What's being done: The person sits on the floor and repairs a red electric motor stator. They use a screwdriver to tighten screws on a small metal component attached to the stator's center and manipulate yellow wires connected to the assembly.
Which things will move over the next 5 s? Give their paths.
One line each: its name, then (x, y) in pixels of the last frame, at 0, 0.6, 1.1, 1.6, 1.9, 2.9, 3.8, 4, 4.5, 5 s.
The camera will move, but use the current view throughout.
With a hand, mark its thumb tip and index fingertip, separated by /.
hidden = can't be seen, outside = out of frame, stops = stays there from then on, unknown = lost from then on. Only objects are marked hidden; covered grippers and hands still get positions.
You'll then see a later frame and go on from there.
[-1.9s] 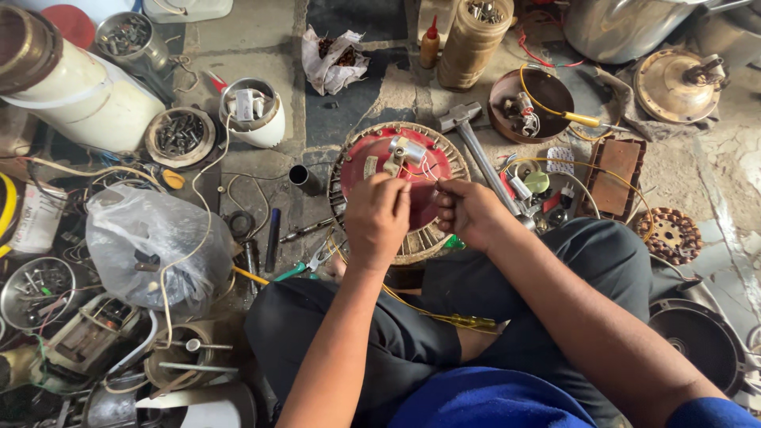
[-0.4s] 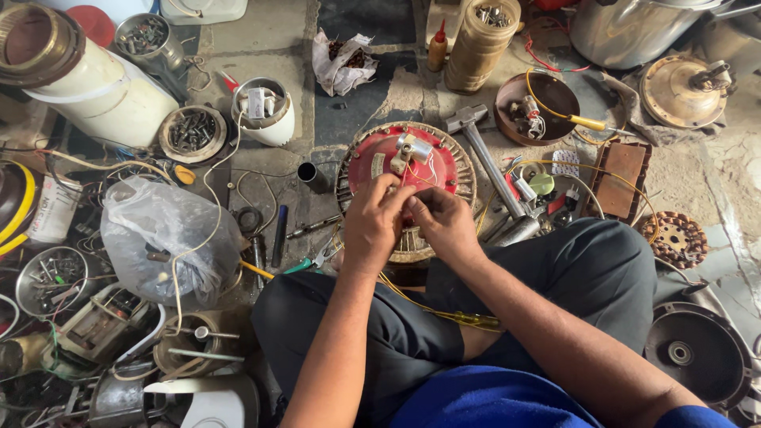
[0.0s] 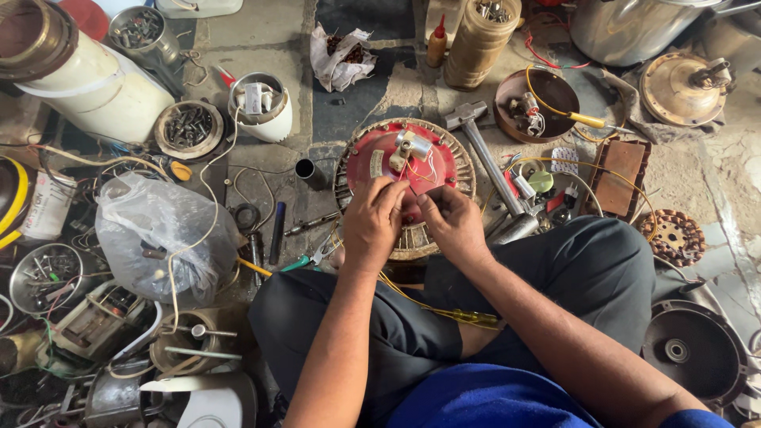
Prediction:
thin capacitor lead wires: (420, 172) (420, 171) (422, 165) (436, 149) (433, 159) (427, 164) (431, 154) (427, 153) (422, 143) (434, 140)
left hand: (402, 195)/(405, 180) (400, 199)/(406, 184) (410, 187)/(410, 180) (435, 169)/(435, 156) (432, 173)/(432, 166) (422, 158)/(415, 152) (400, 151)/(392, 118) (410, 168)/(390, 127) (414, 156)/(387, 130) (424, 146)/(423, 141)
right hand: (421, 199)/(421, 204) (419, 195)/(419, 196) (430, 170)/(424, 174) (443, 156)/(438, 159) (441, 169)/(442, 165) (438, 160)/(436, 153) (455, 168)/(454, 146) (444, 172)/(447, 157) (430, 163)/(440, 155) (443, 151)/(448, 148)

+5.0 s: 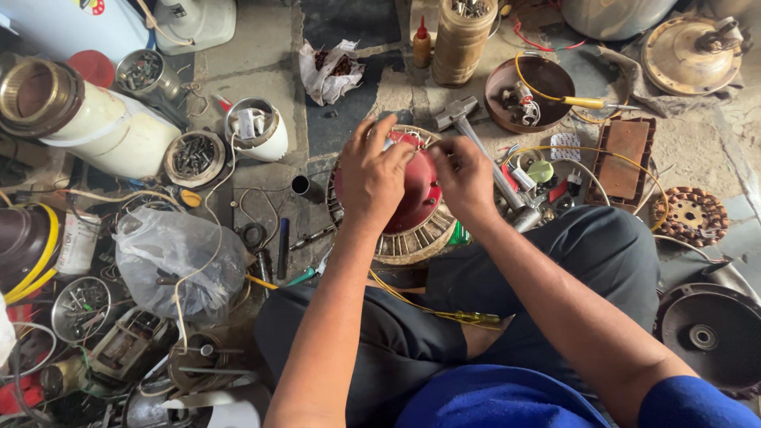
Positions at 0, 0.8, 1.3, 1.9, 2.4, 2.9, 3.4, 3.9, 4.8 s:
thin capacitor lead wires: (419, 144) (417, 153) (420, 150) (433, 164) (427, 160) (431, 162) (435, 163) (431, 161) (425, 162)
left hand: (408, 152)/(406, 147) (407, 167)/(417, 157) (420, 173)/(421, 162) (435, 178)/(428, 164) (434, 177)/(428, 164) (433, 177)/(428, 164) (438, 175)/(429, 164) (435, 174)/(429, 160) (332, 186)/(323, 172)
right hand: (431, 153)/(435, 150) (425, 169)/(429, 163) (432, 170)/(434, 164) (460, 171)/(460, 162) (454, 178)/(457, 165) (444, 181)/(448, 167) (449, 171)/(454, 170) (441, 172)/(445, 166) (444, 163)/(455, 172)

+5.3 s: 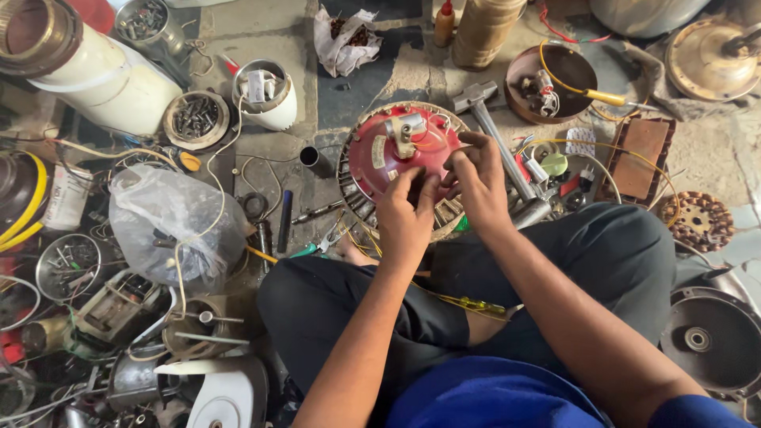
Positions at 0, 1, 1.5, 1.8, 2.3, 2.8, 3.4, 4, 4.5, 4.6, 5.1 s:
yellow-handled screwdriver: (478, 306) (478, 306) (478, 306) (478, 306) (478, 306) (478, 306) (448, 302) (460, 190) (442, 181) (444, 181) (452, 182)
thin capacitor lead wires: (430, 145) (424, 136) (421, 129) (419, 130) stops
left hand: (434, 177)/(424, 167) (403, 175)/(405, 183) (388, 166)/(384, 120) (385, 166)/(378, 122) (382, 166)/(379, 122) (395, 163)/(377, 125) (340, 209)/(327, 183) (409, 166)/(387, 111) (406, 158)/(385, 113) stops
right hand: (457, 156)/(454, 145) (421, 173)/(408, 160) (416, 163)/(414, 152) (411, 162)/(408, 150) (407, 161)/(405, 151) (498, 147)/(490, 130) (452, 308)/(450, 294) (440, 200)/(436, 182) (421, 185)/(420, 171) (421, 187)/(419, 173) (420, 181)/(420, 169)

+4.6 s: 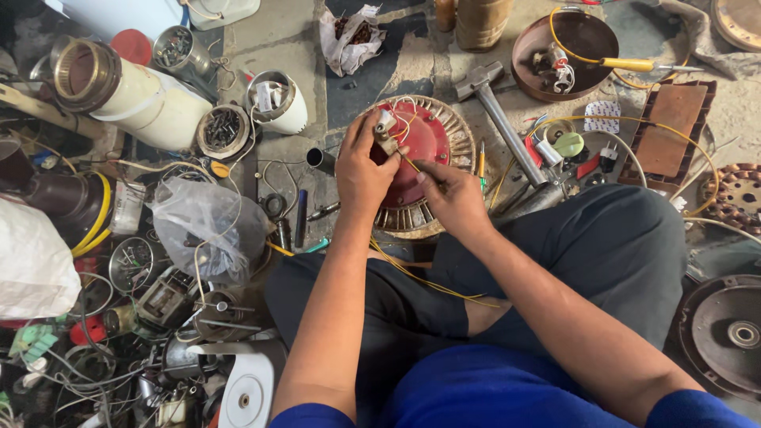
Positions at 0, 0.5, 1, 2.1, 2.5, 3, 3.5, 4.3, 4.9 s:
yellow-handled screwdriver: (423, 175) (425, 176) (423, 173) (438, 137) (436, 140) (430, 142) (430, 141) (430, 141) (440, 172)
left hand: (404, 150)/(377, 110) (403, 150)/(376, 109) (406, 151)/(378, 109) (398, 170)/(392, 108) (397, 172)/(392, 110) (396, 171)/(390, 111) (397, 169)/(392, 110) (399, 162)/(390, 107) (409, 158)/(385, 96)
right hand: (421, 180)/(419, 165) (417, 173)/(418, 162) (422, 173)/(422, 169) (405, 148)/(419, 128) (405, 150)/(421, 129) (402, 151)/(424, 124) (401, 149)/(421, 121) (400, 146)/(417, 116) (429, 150)/(434, 128)

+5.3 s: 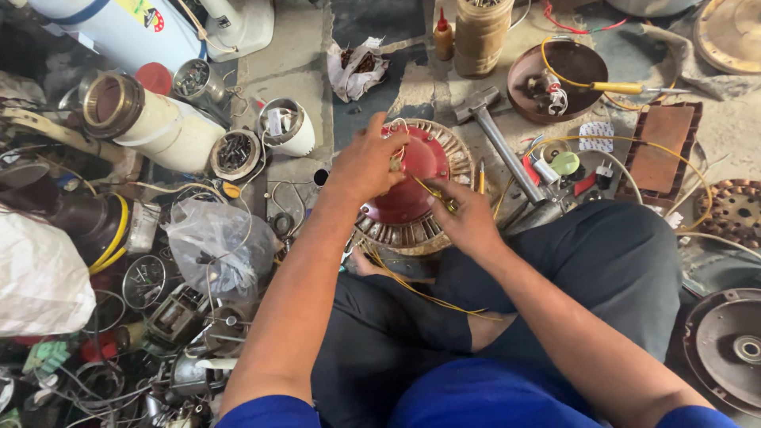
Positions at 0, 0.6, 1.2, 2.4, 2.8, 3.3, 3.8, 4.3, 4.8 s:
yellow-handled screwdriver: (438, 195) (431, 196) (424, 189) (429, 187) (431, 197) (426, 184) (452, 147) stops
left hand: (401, 181)/(407, 141) (400, 178)/(404, 147) (402, 178)/(405, 144) (404, 178)/(409, 142) (404, 178)/(410, 140) (406, 175)/(407, 129) (400, 176)/(377, 135) (416, 187)/(407, 158) (413, 185)/(407, 158)
right hand: (431, 199)/(429, 179) (426, 202)/(421, 181) (432, 203)/(420, 185) (424, 185)/(424, 181) (425, 180)/(424, 188) (431, 184)/(430, 191) (440, 156)/(446, 137) (432, 156)/(440, 153) (432, 151)/(443, 146)

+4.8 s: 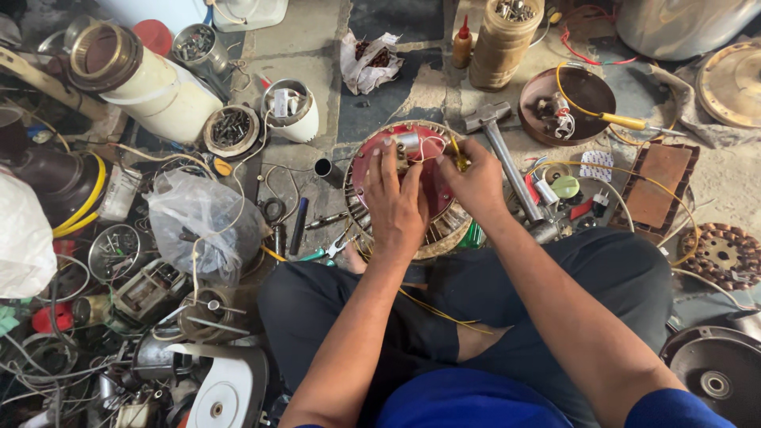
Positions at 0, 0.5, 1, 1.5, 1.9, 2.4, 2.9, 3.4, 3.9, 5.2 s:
yellow-handled screwdriver: (459, 157) (455, 169) (467, 154) (455, 156) (434, 166) (429, 174) (425, 171) (419, 174) (409, 176) (431, 197)
thin capacitor lead wires: (432, 147) (432, 147) (427, 153) (425, 159) (417, 166) (419, 162) (422, 155) (416, 155) (410, 154) (401, 153)
left hand: (417, 188)/(417, 160) (428, 177)/(416, 160) (437, 179)/(426, 166) (431, 169)/(424, 170) (411, 182)/(406, 182) (401, 188)/(394, 185) (383, 184)/(386, 141) (381, 184)/(384, 144) (383, 183)/(385, 144) (397, 176)/(406, 143)
right hand: (441, 157)/(451, 154) (440, 169)/(442, 152) (453, 163)/(445, 134) (446, 166)/(430, 149) (429, 177)/(421, 160) (413, 183)/(412, 172) (412, 180)/(415, 170) (408, 179)/(412, 169) (403, 179)/(404, 167) (432, 205)/(423, 184)

